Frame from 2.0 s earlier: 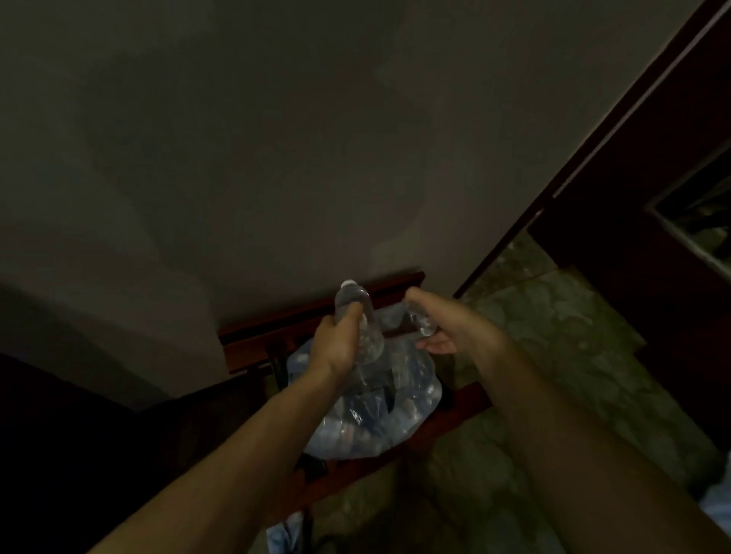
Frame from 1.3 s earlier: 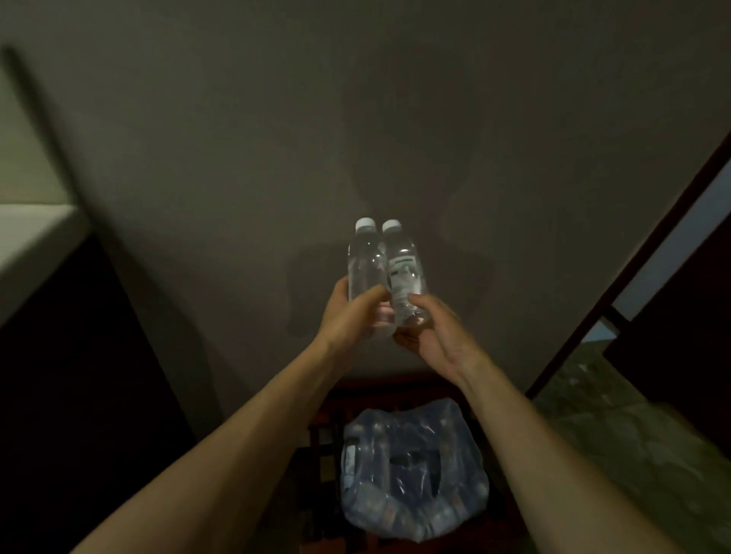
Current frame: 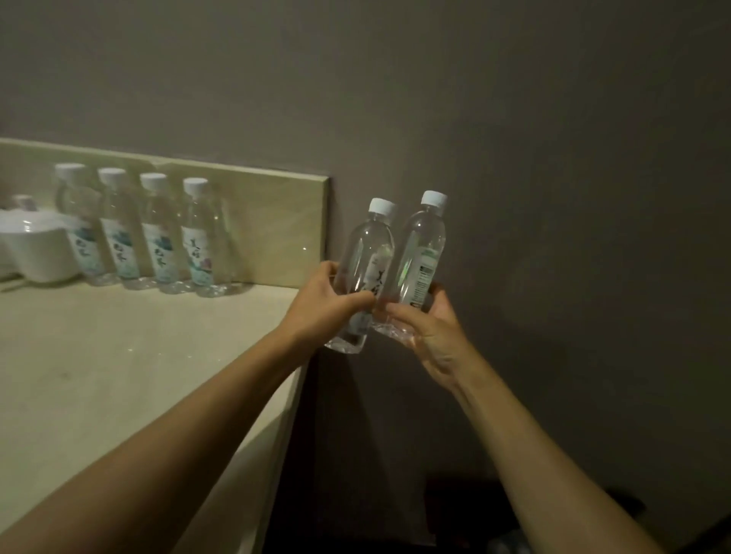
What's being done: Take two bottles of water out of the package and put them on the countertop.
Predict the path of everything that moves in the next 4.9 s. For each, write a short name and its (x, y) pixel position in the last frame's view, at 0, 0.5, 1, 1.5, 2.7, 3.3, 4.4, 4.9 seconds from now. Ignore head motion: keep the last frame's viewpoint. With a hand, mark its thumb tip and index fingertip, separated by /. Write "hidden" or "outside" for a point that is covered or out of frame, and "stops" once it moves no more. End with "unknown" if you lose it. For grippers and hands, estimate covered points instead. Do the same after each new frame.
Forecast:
clear water bottle with white cap: (362, 274) (288, 282) (218, 270) (228, 272) (227, 262) (228, 247) (235, 238) (236, 239)
clear water bottle with white cap: (415, 266) (340, 281) (281, 275) (282, 274) (282, 265) (278, 251) (283, 243) (285, 244)
left hand: (379, 302)/(359, 276) (301, 311)/(299, 270) (235, 293)/(234, 270) (248, 313)/(231, 275) (246, 300)/(218, 285) (245, 283)/(215, 269) (250, 275)/(224, 263) (251, 275)/(226, 263)
right hand: (385, 311)/(402, 282) (308, 332)/(333, 290) (252, 320)/(282, 281) (237, 319)/(305, 284) (261, 309)/(290, 295) (257, 291)/(289, 279) (264, 280)/(296, 268) (265, 280)/(296, 269)

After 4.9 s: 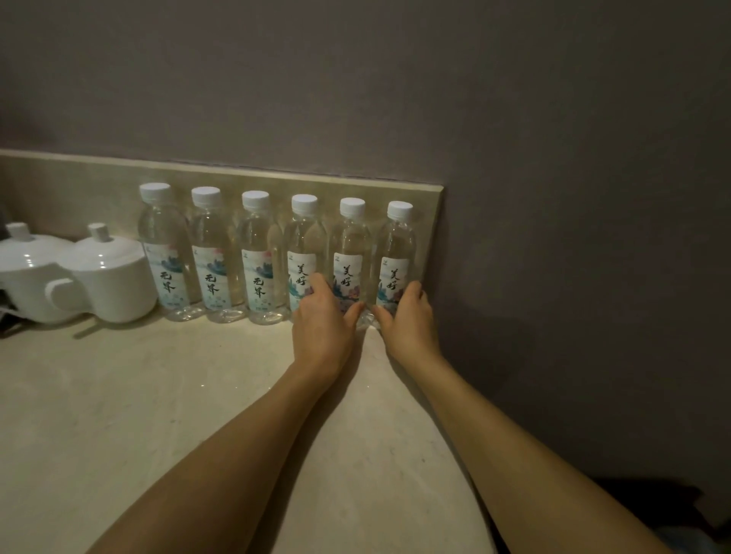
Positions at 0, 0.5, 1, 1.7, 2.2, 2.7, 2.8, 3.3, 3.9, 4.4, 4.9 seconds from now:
left hand: (362, 300)/(334, 289) (364, 302)/(336, 289) (391, 296)/(366, 299) outside outside outside outside outside outside outside outside
right hand: (374, 305)/(402, 290) (375, 303)/(402, 289) (405, 312)/(439, 291) outside outside outside outside outside outside outside (702, 547)/outside

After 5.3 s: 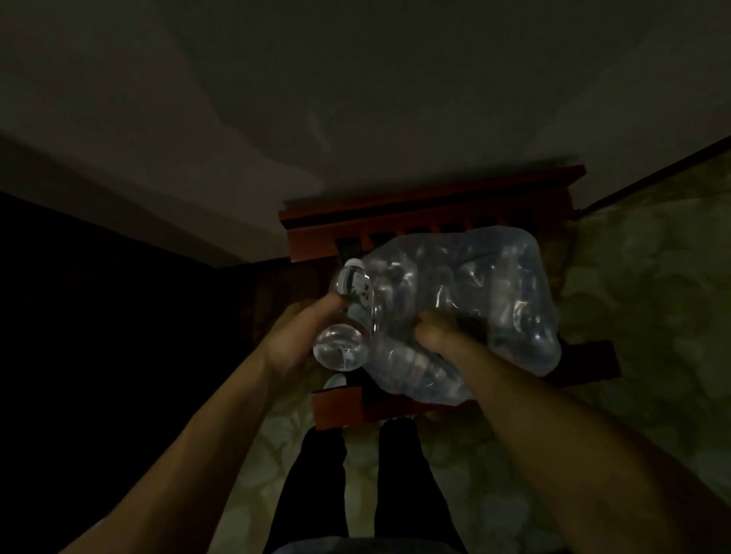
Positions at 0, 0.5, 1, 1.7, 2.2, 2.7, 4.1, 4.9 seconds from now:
clear water bottle with white cap: (347, 319) (341, 336) (348, 333) (384, 340) (400, 300) (355, 159) hidden hidden
clear water bottle with white cap: hidden hidden hidden (464, 339) (481, 327) (502, 65) hidden hidden
left hand: (356, 297)/(365, 317) (343, 316)/(356, 335) (353, 313)/(364, 335) (395, 322)/(394, 337) (418, 274)/(415, 298) (333, 129)/(407, 162) unknown
right hand: (416, 324)/(413, 326) (401, 344)/(398, 347) (391, 366)/(407, 349) (439, 355)/(473, 319) (459, 289)/(499, 301) (534, 133)/(490, 198) unknown

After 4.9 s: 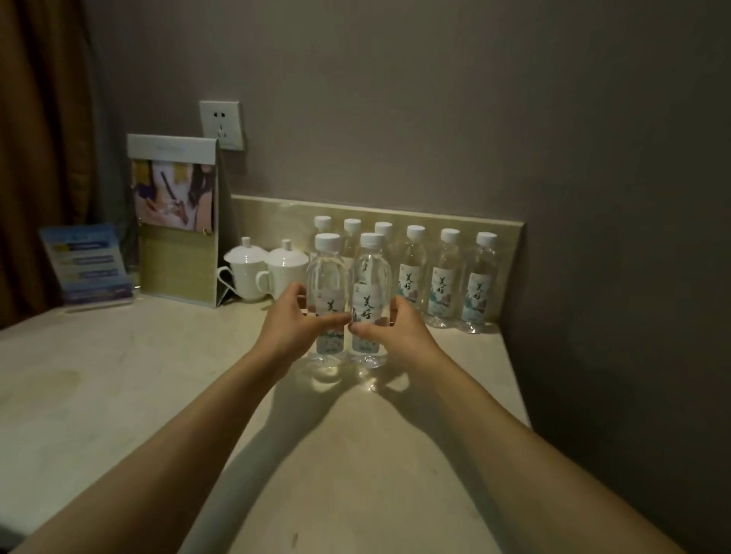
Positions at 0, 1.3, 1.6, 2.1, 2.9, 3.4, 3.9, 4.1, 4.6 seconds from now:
clear water bottle with white cap: (328, 299) (326, 274) (327, 273) (329, 273) (330, 273) (329, 272) (328, 267) (328, 267) hidden
clear water bottle with white cap: (370, 299) (374, 286) stops
left hand: (349, 316)/(324, 290) (335, 287)/(317, 273) (337, 285)/(319, 271) (337, 284)/(323, 268) (339, 287)/(321, 273) (337, 287)/(321, 273) (350, 262)/(337, 249) (411, 270)/(402, 257) outside
right hand: (348, 324)/(371, 300) (337, 301)/(371, 288) (341, 300)/(377, 288) (345, 304)/(380, 288) (345, 303)/(380, 285) (345, 303)/(381, 284) (382, 283)/(410, 279) (452, 285)/(471, 289) outside

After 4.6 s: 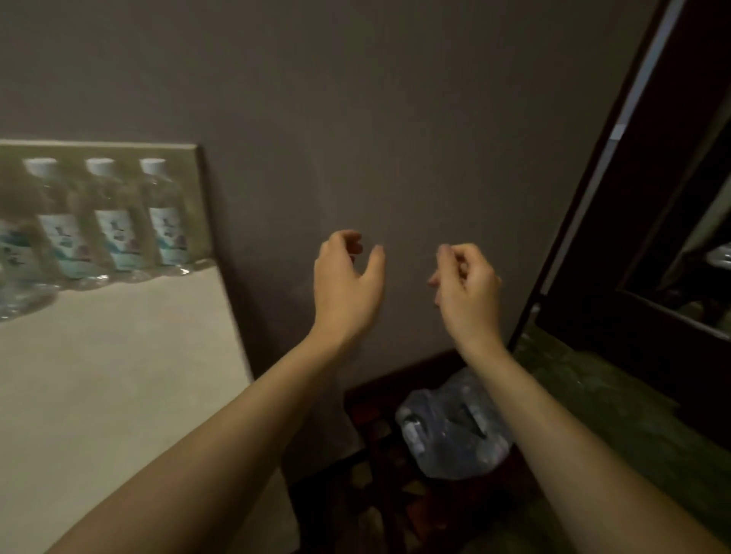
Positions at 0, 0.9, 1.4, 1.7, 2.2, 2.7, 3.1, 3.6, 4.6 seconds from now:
clear water bottle with white cap: hidden hidden hidden hidden (411, 437) (417, 430) (413, 424) (414, 421) (421, 410)
left hand: (377, 242)/(360, 233) (470, 337)/(467, 346) (421, 413)/(424, 415) (419, 437)/(419, 443) (420, 443)/(415, 453) (420, 430)/(424, 438) (408, 415)/(412, 424) (414, 405)/(411, 429) (418, 396)/(420, 413)
right hand: (444, 245)/(437, 264) (489, 350)/(489, 355) (468, 405)/(467, 406) (468, 420)/(466, 424) (462, 425)/(464, 435) (468, 431)/(469, 433) (471, 442)/(466, 443) (483, 449)/(481, 451) (468, 416)/(459, 400)

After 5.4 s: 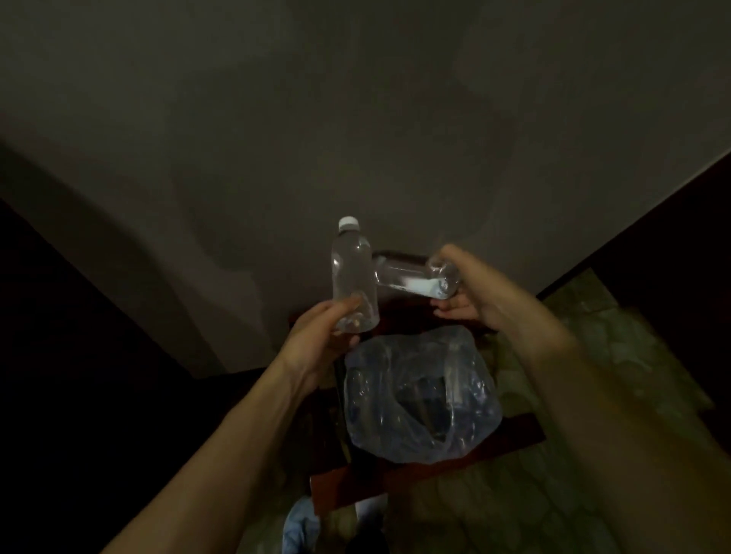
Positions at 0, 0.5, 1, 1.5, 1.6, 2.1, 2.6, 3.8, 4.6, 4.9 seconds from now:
clear water bottle with white cap: (354, 275) (283, 215) outside hidden hidden hidden hidden hidden hidden hidden
clear water bottle with white cap: (413, 275) (345, 220) (220, 211) hidden hidden hidden hidden hidden hidden hidden
left hand: (361, 300)/(364, 307) (315, 296)/(287, 248) (155, 392)/(90, 257) unknown
right hand: (430, 260)/(425, 274) (335, 297)/(342, 240) (129, 343)/(239, 243) unknown

